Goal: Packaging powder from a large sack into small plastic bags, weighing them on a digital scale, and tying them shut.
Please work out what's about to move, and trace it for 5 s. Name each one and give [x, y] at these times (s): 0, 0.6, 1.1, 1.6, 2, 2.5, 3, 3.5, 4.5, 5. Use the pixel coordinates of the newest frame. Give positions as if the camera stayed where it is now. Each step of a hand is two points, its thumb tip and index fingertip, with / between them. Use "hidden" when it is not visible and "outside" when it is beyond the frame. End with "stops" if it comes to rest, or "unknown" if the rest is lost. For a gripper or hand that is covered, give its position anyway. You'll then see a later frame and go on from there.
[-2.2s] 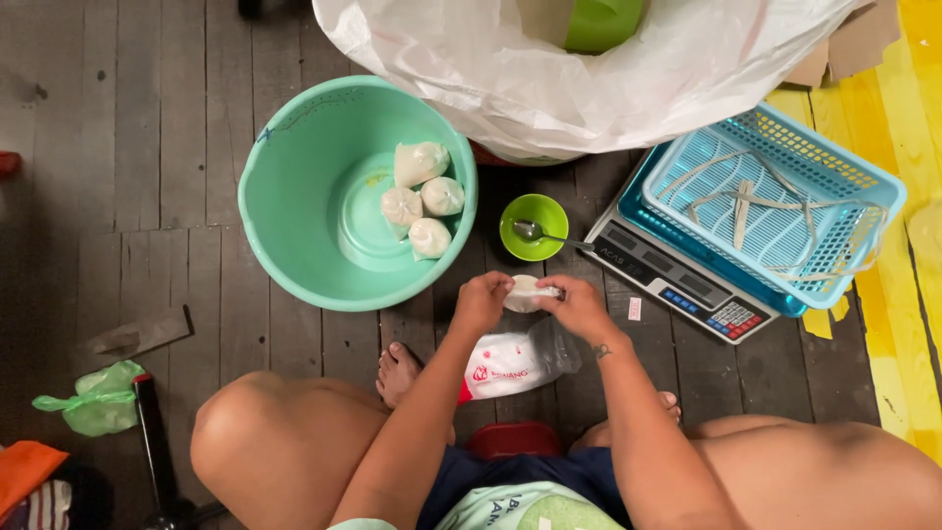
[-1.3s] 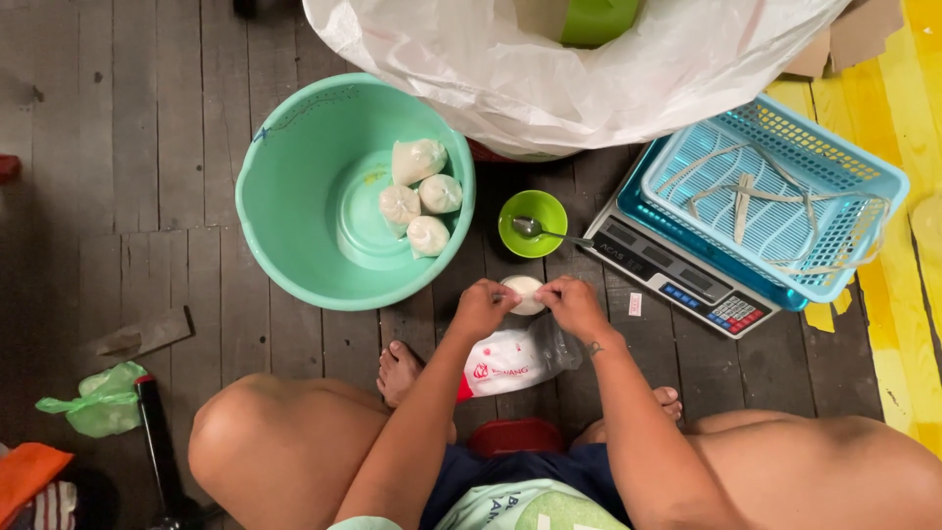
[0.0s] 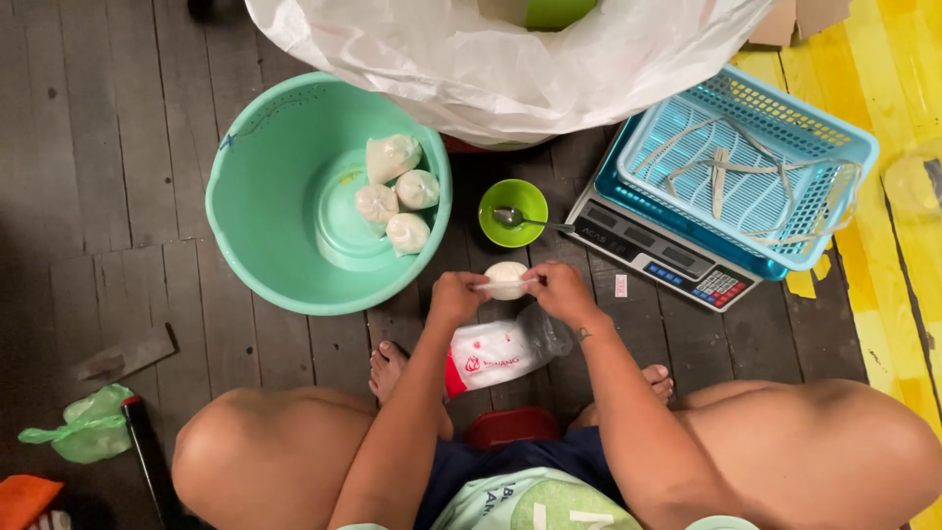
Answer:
left hand: [486, 293]/[488, 281] [486, 278]/[482, 288] [486, 274]/[484, 281] [497, 288]/[498, 282] [496, 287]/[496, 286] [492, 289]/[491, 287] [480, 280]/[484, 278] [489, 285]/[489, 279] [478, 278]/[476, 287] [495, 264]/[493, 277]
right hand: [529, 284]/[525, 278] [526, 277]/[529, 283] [529, 277]/[529, 274] [526, 280]/[524, 278] [527, 283]/[526, 282] [530, 284]/[524, 281] [531, 280]/[530, 274] [531, 282]/[526, 275] [539, 277]/[545, 290] [520, 309]/[518, 309]

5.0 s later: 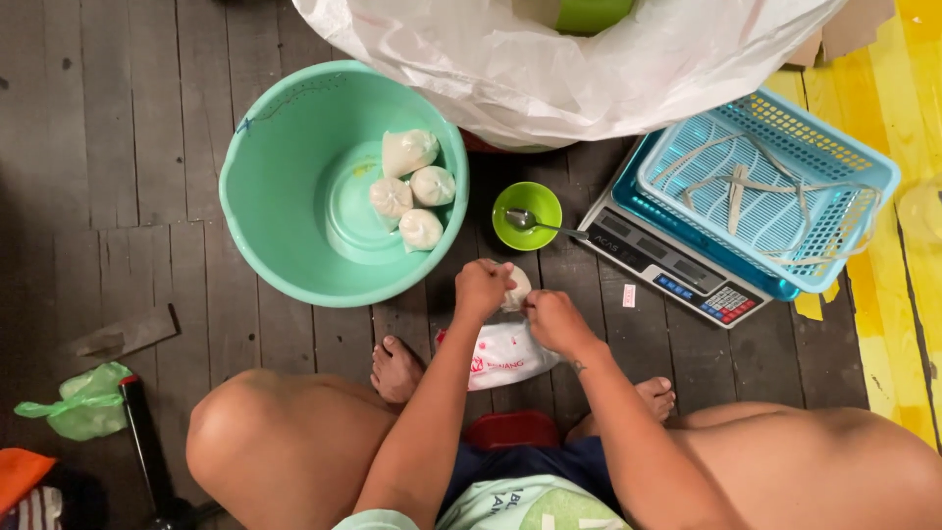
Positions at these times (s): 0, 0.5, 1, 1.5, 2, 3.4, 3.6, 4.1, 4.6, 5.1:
small plastic bag of white powder: [515, 287] [522, 298] [520, 305] [526, 307] [518, 290] [525, 290] [521, 287] stops
left hand: [508, 268]/[505, 280] [522, 291]/[525, 298] [521, 301]/[521, 303] [523, 313]/[523, 313] [510, 287]/[507, 278] [503, 286]/[511, 278] [506, 295]/[509, 281] [506, 286]/[507, 281] [502, 288]/[502, 288] [504, 286]/[499, 287]
right hand: [531, 314]/[528, 314] [527, 292]/[528, 296] [527, 295]/[522, 298] [528, 306]/[532, 306] [529, 297]/[531, 294] [525, 310]/[531, 314] [526, 307]/[532, 309] [529, 294]/[521, 286] [529, 298]/[523, 295] [529, 303]/[532, 305]

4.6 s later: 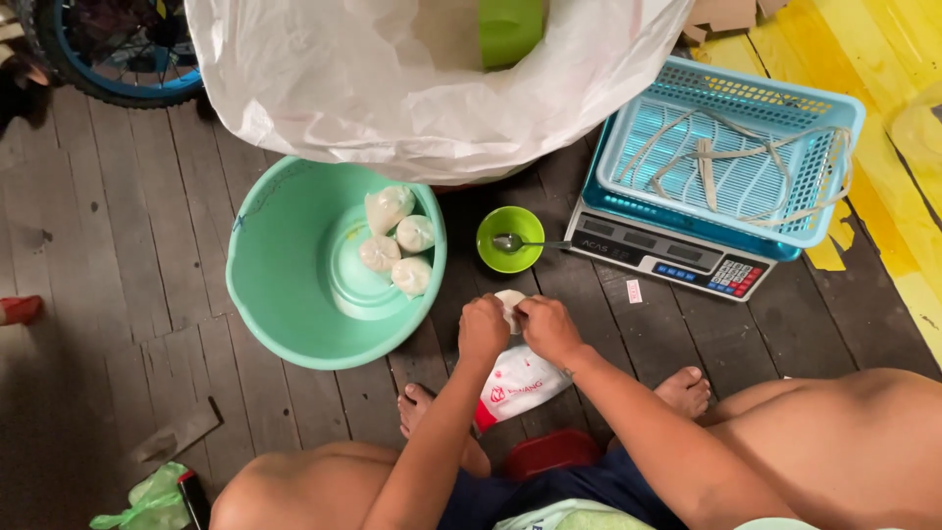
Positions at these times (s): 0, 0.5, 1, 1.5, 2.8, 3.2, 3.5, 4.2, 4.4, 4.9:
left hand: [498, 310]/[499, 310] [500, 307]/[496, 309] [497, 298]/[499, 302] [493, 300]/[480, 300] [514, 317]/[515, 313] [505, 310]/[508, 309] [502, 311]/[503, 311] [499, 313]/[500, 310] [500, 313]/[502, 309] [498, 311]/[490, 314]

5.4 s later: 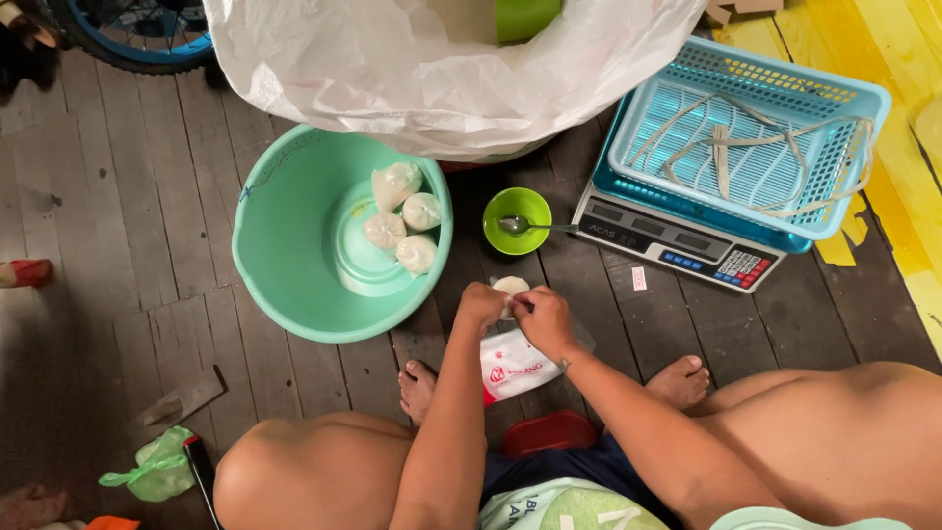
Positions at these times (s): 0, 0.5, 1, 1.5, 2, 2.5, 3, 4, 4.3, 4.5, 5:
small plastic bag of white powder: [511, 291] [511, 287] [511, 288] [511, 290] [511, 287] [513, 286] [530, 293] [318, 185] [329, 183] [336, 182] [353, 179]
left hand: [510, 299]/[502, 304] [503, 295]/[505, 292] [498, 300]/[499, 287] [502, 298]/[504, 289] [501, 300]/[508, 297] [508, 301]/[513, 303] [524, 315]/[538, 270] [337, 173]/[295, 190] [335, 185]/[311, 194] [341, 191]/[328, 195] [368, 173]/[361, 197]
right hand: [513, 304]/[515, 300] [515, 297]/[517, 299] [523, 298]/[527, 297] [518, 295]/[518, 296] [516, 294]/[523, 297] [524, 294]/[532, 296] [548, 284]/[550, 287] [623, 295]/[628, 281] [629, 286]/[631, 271] [618, 274]/[622, 261] [598, 248]/[597, 247]

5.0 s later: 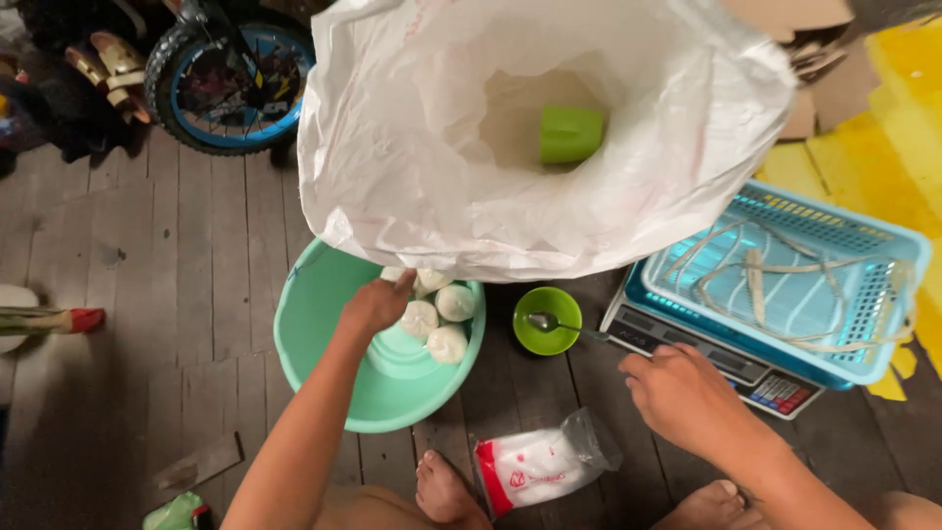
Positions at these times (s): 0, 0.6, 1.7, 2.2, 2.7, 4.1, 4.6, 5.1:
empty clear plastic bag: hidden hidden hidden hidden [566, 438] [525, 331] [558, 399] [568, 387]
left hand: [411, 280]/[402, 297] [454, 322]/[433, 290] [451, 353]/[433, 315] [455, 351]/[439, 316] [538, 413]/[533, 352] [445, 319]/[415, 269] [535, 362]/[518, 343] [553, 365]/[546, 360]
right hand: [635, 386]/[634, 383] [638, 416]/[632, 423] [565, 432]/[567, 436] [579, 448]/[586, 442] [595, 424]/[594, 419] [631, 343]/[632, 322] [594, 365]/[605, 351] [592, 365]/[587, 357]

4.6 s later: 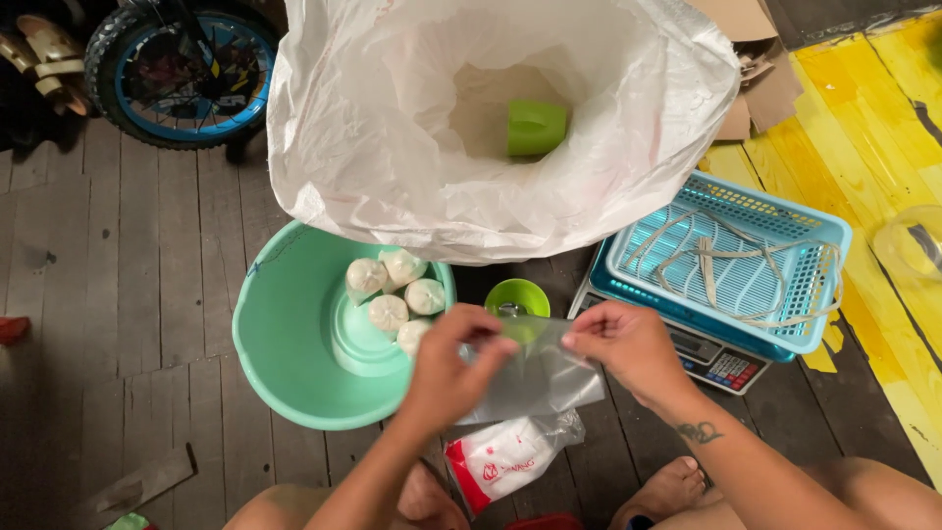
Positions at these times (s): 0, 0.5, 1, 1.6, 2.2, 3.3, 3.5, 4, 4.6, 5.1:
empty clear plastic bag: [530, 371] [540, 360] [541, 363] [537, 350] [546, 346] [461, 108] [448, 145] [428, 123] [450, 54] [514, 113]
green plastic scoop cup: [536, 128] [536, 128] [536, 128] [536, 128] [536, 128] [536, 128] [519, 135] [538, 66] [545, 102] [594, 37]
left hand: [508, 333]/[491, 316] [525, 337]/[519, 333] [524, 356]/[527, 351] [518, 368]/[527, 326] [509, 352]/[538, 341] [438, 122]/[433, 72] [422, 164]/[425, 116] [383, 133]/[383, 100] [388, 52]/[379, 15] [484, 104]/[505, 82]
right hand: [563, 339]/[574, 325] [562, 339]/[557, 332] [571, 351]/[558, 358] [555, 352]/[547, 349] [579, 341]/[559, 330] [560, 105]/[548, 116] [526, 102]/[534, 109] [515, 109]/[524, 114] [567, 79]/[562, 111] [638, 33]/[631, 76]

